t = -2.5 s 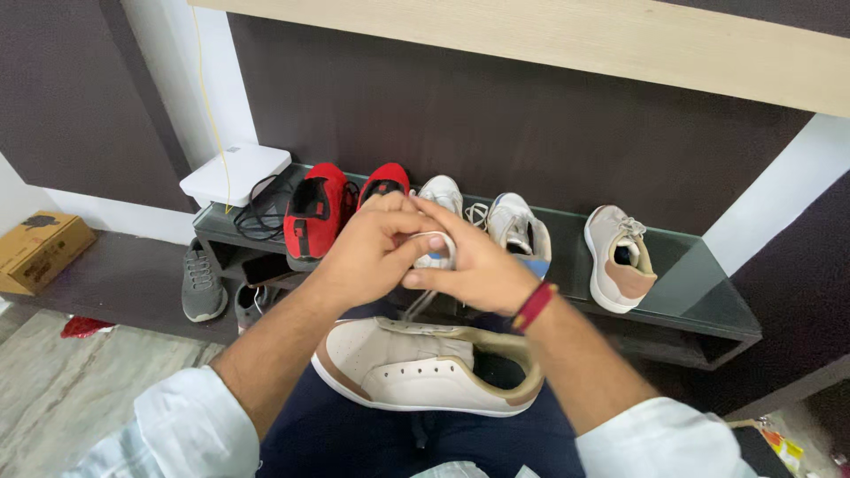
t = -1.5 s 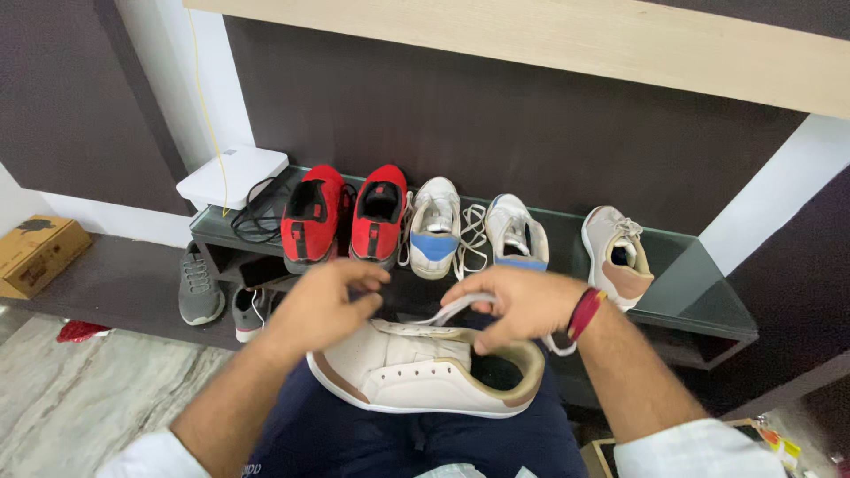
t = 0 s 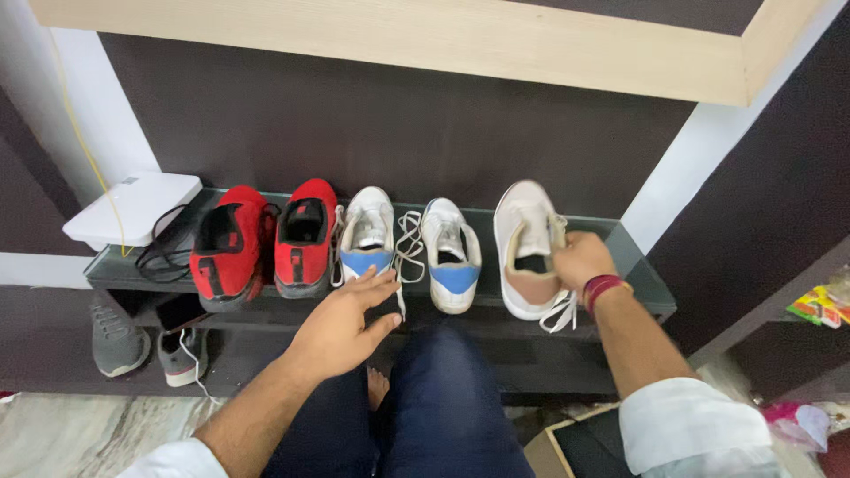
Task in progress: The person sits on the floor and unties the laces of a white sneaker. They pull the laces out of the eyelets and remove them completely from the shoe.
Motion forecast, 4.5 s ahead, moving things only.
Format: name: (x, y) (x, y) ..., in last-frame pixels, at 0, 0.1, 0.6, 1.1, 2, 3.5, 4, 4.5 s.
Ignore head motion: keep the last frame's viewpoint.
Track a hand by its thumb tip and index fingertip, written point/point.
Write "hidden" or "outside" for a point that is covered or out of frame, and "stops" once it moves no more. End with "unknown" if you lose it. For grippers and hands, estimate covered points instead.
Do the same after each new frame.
white sneaker with tan heel: (530, 252) (528, 245) (523, 253) (500, 244) (472, 242) (481, 255) stops
white sneaker with blue heel: (452, 255) (452, 255) (452, 255) (448, 247) (425, 247) (423, 248) (429, 252) (429, 252)
loose white shoelace: (560, 308) (559, 303) (556, 300) (540, 294) (505, 282) (504, 264) (523, 262) (523, 262)
left hand: (393, 322)/(397, 284) (398, 317)/(401, 282) (410, 304)/(419, 272) (436, 313)/(455, 284) (421, 302)/(426, 282) (416, 297)/(423, 284) (413, 296)/(420, 286) (453, 294)/(470, 256)
right hand: (555, 252)/(551, 248) (553, 252)/(547, 233) (552, 254)/(549, 229) (501, 240)/(509, 224) (471, 243)/(466, 238) (515, 284)/(508, 252) (524, 243)/(520, 238) (547, 248)/(554, 239)

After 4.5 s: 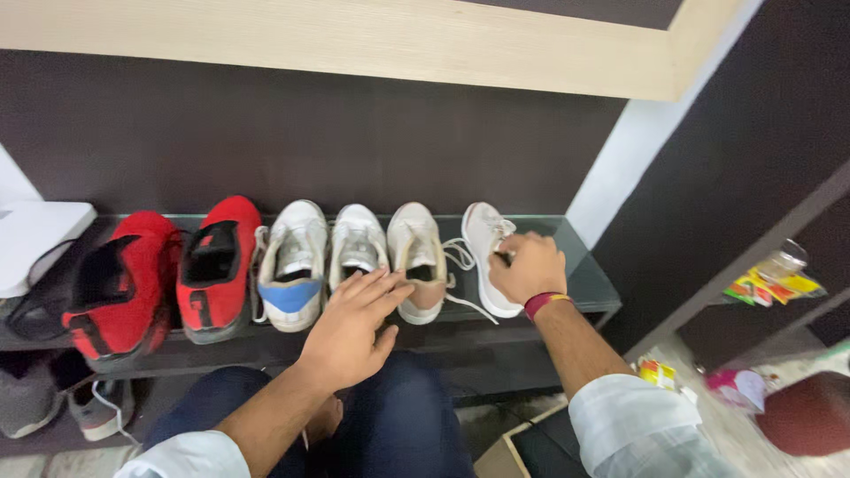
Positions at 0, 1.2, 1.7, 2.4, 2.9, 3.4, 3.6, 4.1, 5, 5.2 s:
white sneaker with tan heel: (491, 259) outside outside outside outside outside outside outside stops
left hand: (391, 333)/(407, 288) (339, 341)/(348, 319) outside/(259, 435) outside/(231, 474) (200, 476)/(206, 469) outside/(239, 470) outside/(238, 464) (70, 459)/(65, 424) (222, 447)/(228, 444) (209, 441)/(196, 434)
right hand: (496, 265)/(502, 253) (470, 421)/(448, 400) outside outside/(245, 472) outside/(261, 474) outside/(245, 465) (274, 464)/(267, 456) (296, 437)/(290, 427) (338, 396)/(345, 341) (321, 404)/(321, 359)

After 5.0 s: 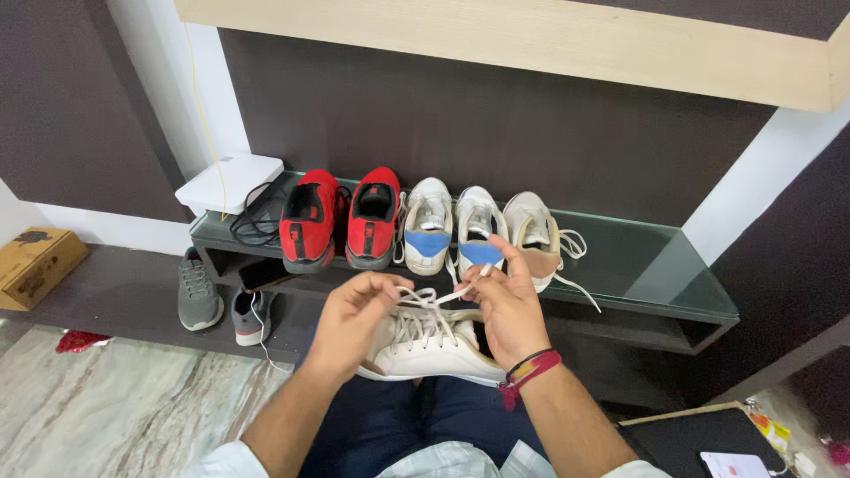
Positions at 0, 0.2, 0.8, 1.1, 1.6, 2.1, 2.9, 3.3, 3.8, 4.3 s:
white sneaker with tan heel: (428, 347) (428, 347) (428, 347) (428, 347) (423, 349) (425, 354) (422, 363) stops
left hand: (395, 295)/(398, 295) (389, 288)/(381, 282) (396, 297)/(393, 284) (414, 315)/(417, 282) (446, 327)/(441, 301) (410, 301)/(408, 292) (438, 338)/(444, 312) (443, 342)/(457, 331) (419, 305)/(431, 296) (411, 320)/(419, 310)
right hand: (476, 281)/(483, 246) (463, 284)/(465, 255) (433, 299)/(422, 291) (447, 287)/(445, 278) (504, 231)/(502, 218) (439, 306)/(440, 293) (461, 329)/(438, 312) (473, 307)/(466, 296) (506, 289)/(506, 270) (455, 339)/(438, 334)

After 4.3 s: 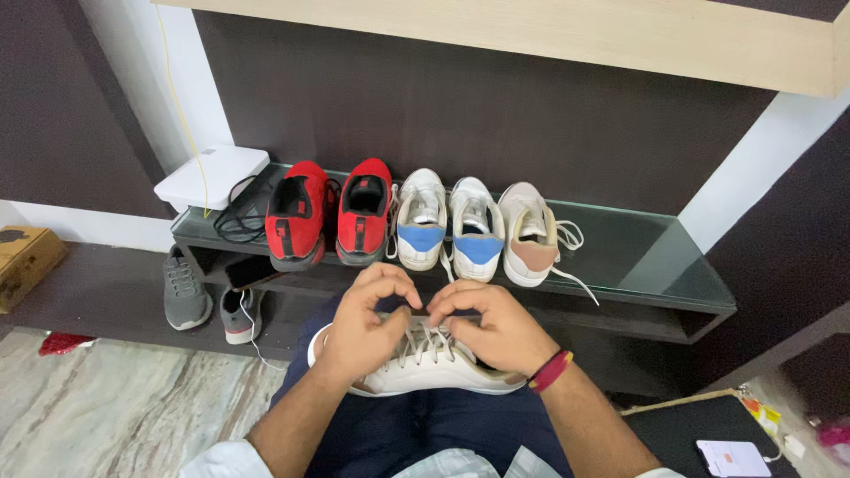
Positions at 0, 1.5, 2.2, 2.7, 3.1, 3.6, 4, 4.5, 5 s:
left hand: (405, 312)/(413, 303) (437, 324)/(432, 313) (423, 302)/(423, 301) (434, 322)/(434, 315) (432, 321)/(431, 302) (413, 298)/(416, 293) (438, 333)/(438, 316) (429, 320)/(430, 311) (421, 302)/(425, 300)
right hand: (450, 331)/(433, 327) (449, 299)/(443, 305) (440, 324)/(437, 324) (447, 289)/(441, 289) (436, 311)/(434, 312) (429, 326)/(425, 317) (444, 287)/(437, 282) (438, 318)/(435, 320) (434, 316)/(433, 316)

